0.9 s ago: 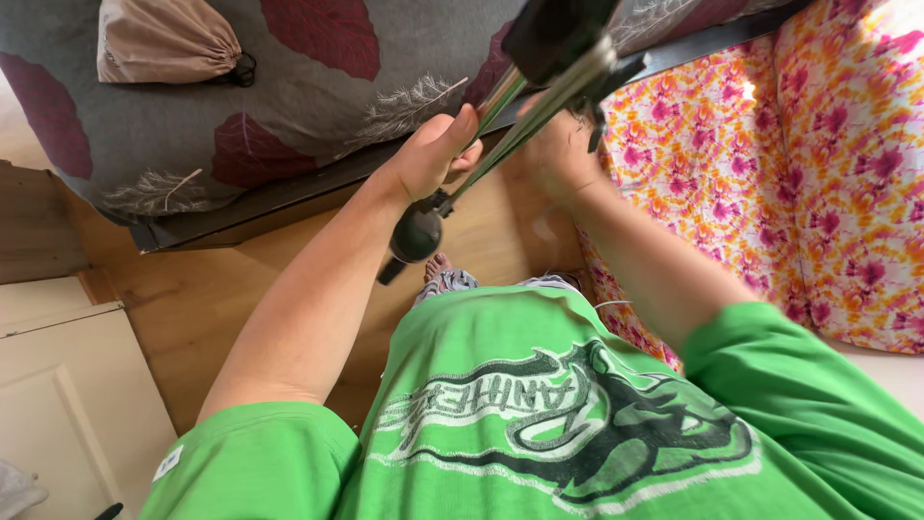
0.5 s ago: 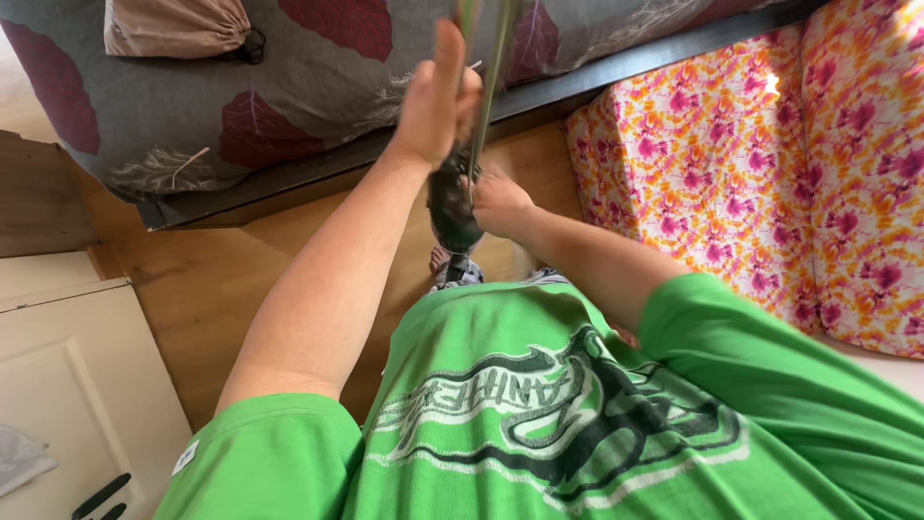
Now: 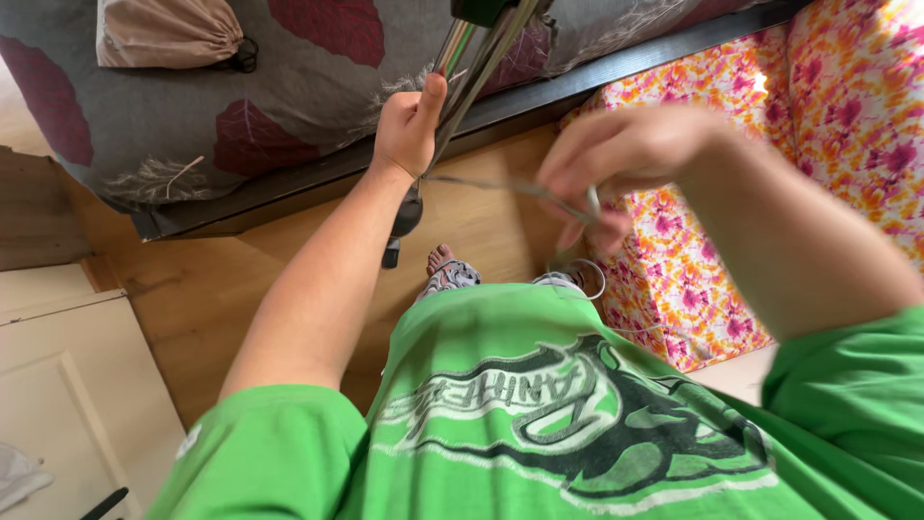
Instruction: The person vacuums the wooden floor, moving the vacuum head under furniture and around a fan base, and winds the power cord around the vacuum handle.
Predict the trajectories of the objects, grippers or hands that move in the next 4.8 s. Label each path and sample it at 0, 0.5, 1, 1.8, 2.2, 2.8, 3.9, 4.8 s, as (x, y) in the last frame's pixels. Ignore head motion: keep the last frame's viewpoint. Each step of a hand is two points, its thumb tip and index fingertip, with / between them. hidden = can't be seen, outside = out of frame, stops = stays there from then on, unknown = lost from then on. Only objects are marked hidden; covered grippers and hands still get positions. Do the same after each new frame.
black stick vacuum cleaner: (445, 69) (488, 114) (411, 72) (488, 79) (464, 49) (507, 127) (382, 54) (333, 136)
grey power cord: (474, 90) (522, 131) (445, 96) (515, 91) (494, 80) (528, 157) (419, 52) (352, 81)
left hand: (432, 86)/(417, 134) (461, 119)/(439, 173) (402, 76)/(404, 131) (471, 51)/(464, 120) (458, 55)/(442, 109) (483, 133)/(447, 170) (367, 71)/(382, 74) (343, 148)/(359, 156)
right hand: (567, 191)/(592, 211) (581, 73)/(574, 69) (457, 218)/(465, 214) (498, 166)/(487, 158) (515, 192)/(528, 197) (591, 134)/(588, 111) (425, 106)/(402, 103) (428, 26)/(436, 52)

